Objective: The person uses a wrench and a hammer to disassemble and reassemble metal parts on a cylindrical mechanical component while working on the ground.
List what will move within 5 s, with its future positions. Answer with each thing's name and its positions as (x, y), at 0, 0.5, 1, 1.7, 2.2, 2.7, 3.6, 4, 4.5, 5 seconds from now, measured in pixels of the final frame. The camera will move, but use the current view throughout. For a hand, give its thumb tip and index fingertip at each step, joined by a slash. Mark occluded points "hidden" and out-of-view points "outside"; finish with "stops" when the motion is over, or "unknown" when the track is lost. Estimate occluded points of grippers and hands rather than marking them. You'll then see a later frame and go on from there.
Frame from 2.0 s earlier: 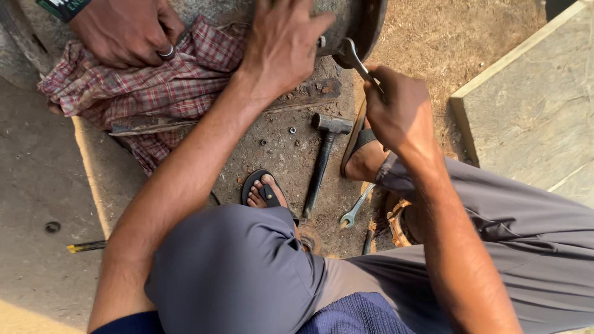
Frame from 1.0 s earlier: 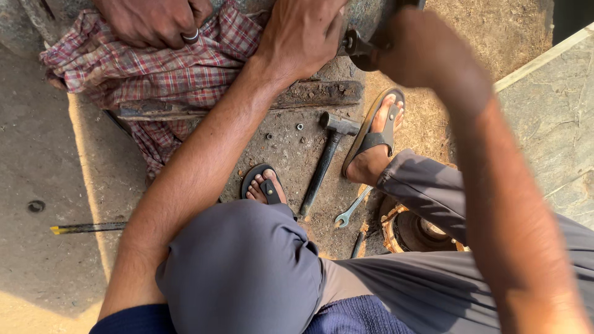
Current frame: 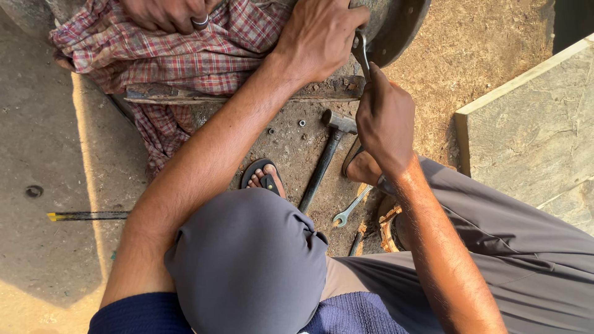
large steel open-end wrench: (366, 68) (377, 51) (381, 48) (365, 64) (392, 44) (374, 74) (381, 57) (365, 34) (361, 71) (365, 68)
left hand: (348, 20)/(351, 23) (350, 10)/(364, 6) unknown
right hand: (369, 85)/(369, 62) (381, 53)/(376, 48) (376, 50)/(385, 55) (366, 81)/(368, 79) (377, 40)/(391, 47) (378, 94)/(377, 61) (383, 58)/(377, 47) (382, 51)/(379, 50) (367, 99)/(372, 62) (368, 94)/(375, 57)

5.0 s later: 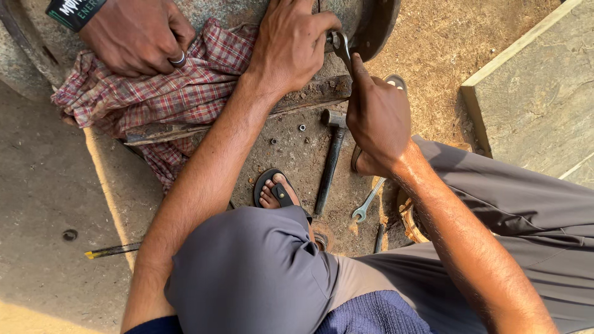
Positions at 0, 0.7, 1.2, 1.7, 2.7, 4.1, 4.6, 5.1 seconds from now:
large steel open-end wrench: (350, 63) (356, 52) (365, 48) (346, 63) (362, 35) (347, 63) (343, 67) outside
left hand: (324, 27)/(329, 26) (321, 21)/(333, 15) (320, 15)/(333, 8) (326, 13)/(337, 6) (352, 42)/(331, 31) (347, 49)/(344, 34) (333, 30)/(338, 32) (352, 36)/(347, 2)
right hand: (358, 88)/(358, 50) (360, 58)/(340, 38) (365, 61)/(357, 42) (352, 82)/(347, 45) (365, 4)/(363, 22) (421, 73)/(376, 107) (420, 72)/(381, 104) outside

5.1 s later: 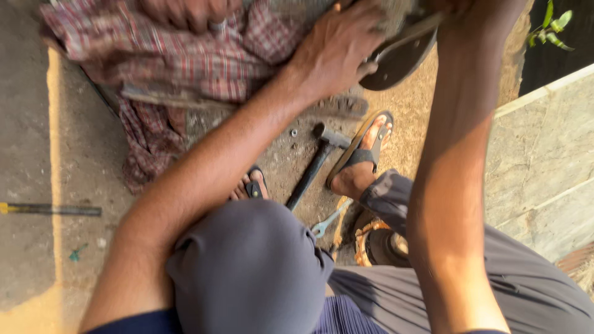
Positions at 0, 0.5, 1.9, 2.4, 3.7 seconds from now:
large steel open-end wrench: (410, 34) (414, 67) (413, 48) (404, 74) (420, 26)
left hand: (374, 69)/(381, 39) (373, 74)/(385, 42) (379, 66)/(376, 40) (374, 78)/(378, 51) (381, 60)/(386, 33)
right hand: outside/(481, 15) (528, 53)/(470, 85) outside (523, 67)/(457, 83) outside

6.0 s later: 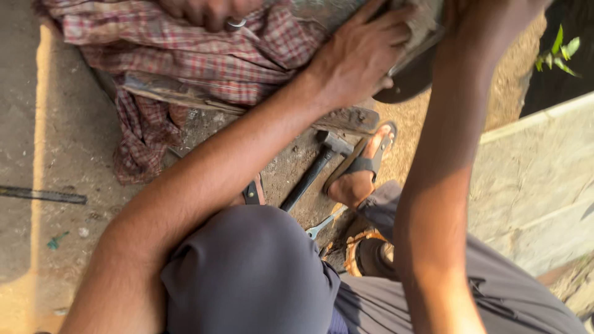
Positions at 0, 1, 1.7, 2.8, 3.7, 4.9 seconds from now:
large steel open-end wrench: hidden (376, 116) hidden (376, 118) (434, 40) (392, 121)
left hand: (393, 82)/(397, 51) (372, 70)/(379, 71) (393, 83)/(395, 55) (379, 66)/(384, 67) (399, 79)/(400, 47) (382, 99)/(383, 75)

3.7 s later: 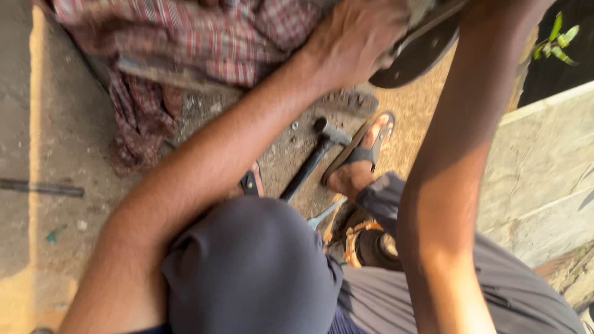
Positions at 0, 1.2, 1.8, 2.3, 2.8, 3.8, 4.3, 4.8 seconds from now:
large steel open-end wrench: (433, 22) (391, 104) (375, 107) (388, 91) (435, 39) (375, 107) (431, 51) (415, 87)
left hand: (398, 63)/(399, 30) (381, 85)/(382, 59) (373, 69)/(371, 59) (382, 61)/(380, 46) (388, 72)/(405, 33) (377, 58)/(379, 58) (387, 63)/(400, 36) unknown
right hand: outside (491, 152)/(430, 127) (442, 150)/(393, 125) (491, 138)/(434, 101) outside (445, 153)/(401, 121) outside/(497, 28) (524, 94)/(456, 100)

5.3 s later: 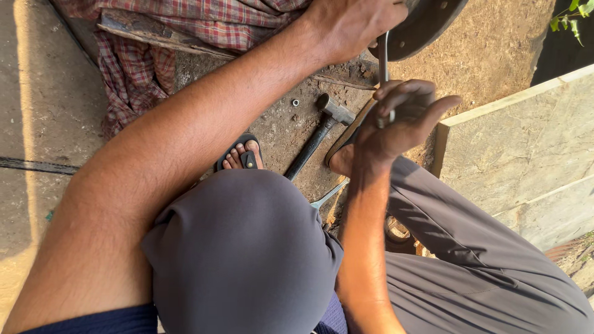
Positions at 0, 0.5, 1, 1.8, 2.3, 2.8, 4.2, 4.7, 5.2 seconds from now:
large steel open-end wrench: (383, 72) (413, 50) (435, 6) (386, 73) (386, 68) outside (391, 68) (380, 73) (414, 51)
left hand: (380, 15)/(384, 14) (394, 16)/(391, 4) (394, 35)/outside (383, 11)/(394, 2) unknown
right hand: (463, 106)/(407, 93) (549, 82)/(473, 57) outside (462, 98)/(408, 90) (490, 110)/(420, 94) outside (482, 107)/(417, 104) (450, 116)/(399, 99) (561, 70)/(475, 58)

